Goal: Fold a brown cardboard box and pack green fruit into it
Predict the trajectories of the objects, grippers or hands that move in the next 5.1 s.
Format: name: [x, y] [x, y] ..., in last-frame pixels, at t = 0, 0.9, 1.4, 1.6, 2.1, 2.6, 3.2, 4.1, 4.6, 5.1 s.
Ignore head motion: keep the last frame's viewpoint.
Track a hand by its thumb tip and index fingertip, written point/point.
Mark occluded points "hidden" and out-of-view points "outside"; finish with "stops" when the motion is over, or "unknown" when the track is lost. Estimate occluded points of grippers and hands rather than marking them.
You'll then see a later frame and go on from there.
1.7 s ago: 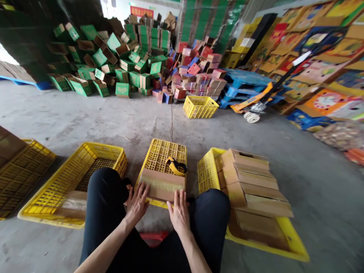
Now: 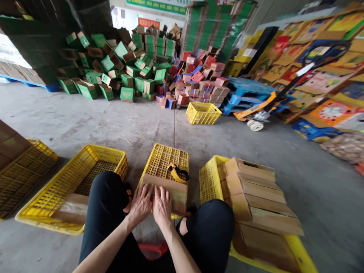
left hand: [148, 199]/[153, 186] [147, 194]/[148, 182] [148, 194]/[148, 182] [148, 193]/[147, 181] [148, 194]/[146, 181] [157, 214]/[163, 202] [150, 204]/[151, 193] [148, 202]/[145, 189] [155, 202]/[157, 192] [150, 192]/[153, 182]
right hand: [158, 197]/[155, 185] [165, 199]/[167, 189] [174, 199]/[178, 190] [177, 199]/[181, 190] [173, 208]/[180, 197] [161, 211]/[163, 200] [176, 212]/[176, 203] [180, 209]/[182, 201] [163, 206]/[167, 194] [161, 198]/[161, 191]

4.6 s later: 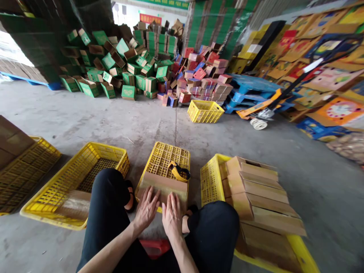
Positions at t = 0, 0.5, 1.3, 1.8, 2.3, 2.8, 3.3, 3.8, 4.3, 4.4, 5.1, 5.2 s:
left hand: [156, 200]/[158, 190] [151, 190]/[154, 180] [148, 194]/[150, 182] [158, 198]/[159, 186] [156, 193]/[156, 181] [154, 194]/[155, 182] [153, 193]/[155, 182] [152, 198]/[155, 187] [150, 198]/[154, 187] [150, 199]/[153, 187] [163, 206]/[167, 194] [158, 201]/[160, 189]
right hand: [163, 204]/[167, 192] [162, 196]/[162, 189] [172, 196]/[171, 189] [172, 200]/[175, 189] [172, 200]/[178, 188] [162, 199]/[166, 188] [160, 201]/[161, 188] [156, 198]/[159, 188] [159, 205]/[163, 192] [166, 207]/[170, 195] [174, 198]/[176, 189] [176, 198]/[178, 189]

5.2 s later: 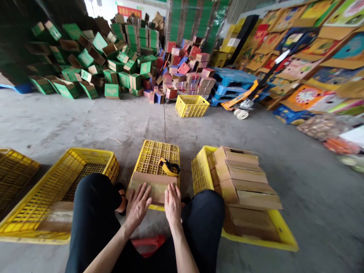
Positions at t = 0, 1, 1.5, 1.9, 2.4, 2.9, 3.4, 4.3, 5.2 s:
taped brown cardboard box: [153, 189] [155, 189] [155, 190] [168, 190] [163, 192] [161, 194] [162, 193] [162, 193] [161, 190]
left hand: [149, 198]/[150, 186] [143, 194]/[144, 183] [136, 188]/[135, 181] [144, 197]/[150, 192] [147, 204]/[151, 188] [145, 204]/[152, 191] [158, 213]/[162, 197] [155, 210]/[157, 194] [155, 194]/[159, 181]

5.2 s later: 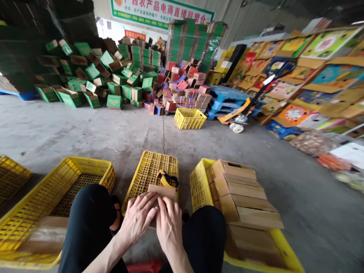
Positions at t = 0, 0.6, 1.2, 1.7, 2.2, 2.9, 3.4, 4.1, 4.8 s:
left hand: [153, 208]/[158, 194] [155, 206]/[160, 193] [145, 212]/[149, 197] [138, 208]/[143, 192] [144, 215]/[148, 197] [166, 233]/[164, 204] [167, 235]/[166, 204] [161, 246]/[160, 211] [161, 243]/[160, 211]
right hand: [161, 208]/[158, 196] [162, 208]/[159, 197] [150, 209]/[149, 193] [146, 206]/[146, 193] [149, 212]/[145, 213] [166, 214]/[165, 198] [167, 225]/[167, 206] [163, 226]/[161, 211] [167, 210]/[163, 199]

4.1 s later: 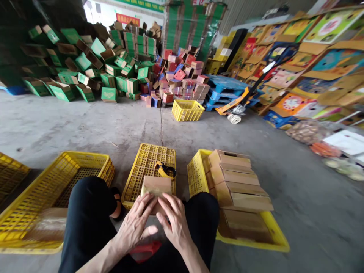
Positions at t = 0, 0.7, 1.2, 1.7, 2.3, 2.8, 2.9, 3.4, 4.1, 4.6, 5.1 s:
taped brown cardboard box: [156, 194] [157, 194] [158, 195] [157, 194] [158, 196] [157, 194] [158, 194] [155, 195] [154, 175] [154, 172] [155, 171]
left hand: [159, 228]/[158, 198] [159, 226]/[158, 198] [159, 212]/[156, 186] [156, 210]/[152, 186] [161, 221]/[160, 192] [164, 215]/[158, 186] [164, 214]/[158, 186] [157, 213]/[153, 190] [151, 193]/[148, 173] [148, 189]/[152, 178] [147, 187]/[147, 180]
right hand: [161, 211]/[159, 198] [165, 197]/[160, 187] [167, 198]/[165, 186] [167, 198]/[166, 184] [159, 203]/[167, 186] [165, 204]/[170, 190] [165, 204]/[170, 190] [164, 199]/[167, 185] [156, 187]/[164, 171] [155, 188]/[154, 175] [151, 184]/[149, 169]

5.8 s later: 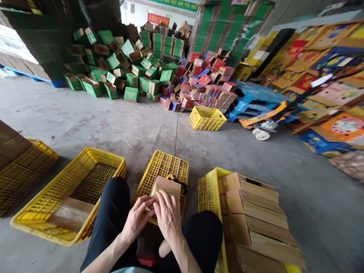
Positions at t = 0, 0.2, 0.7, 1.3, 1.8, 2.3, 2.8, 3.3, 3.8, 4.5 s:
left hand: [153, 209]/[155, 202] [153, 209]/[155, 203] [149, 202]/[154, 191] [162, 206]/[164, 190] [170, 215]/[170, 192] [164, 213]/[166, 193] [164, 205]/[162, 183] [155, 212]/[157, 194] [154, 211]/[158, 196] [155, 220]/[160, 204]
right hand: [156, 203]/[154, 192] [155, 199]/[155, 186] [155, 196]/[156, 185] [163, 215]/[174, 194] [168, 210]/[171, 191] [169, 214]/[175, 198] [164, 203]/[174, 189] [167, 216]/[180, 202] [170, 219]/[177, 205] [162, 220]/[163, 203]

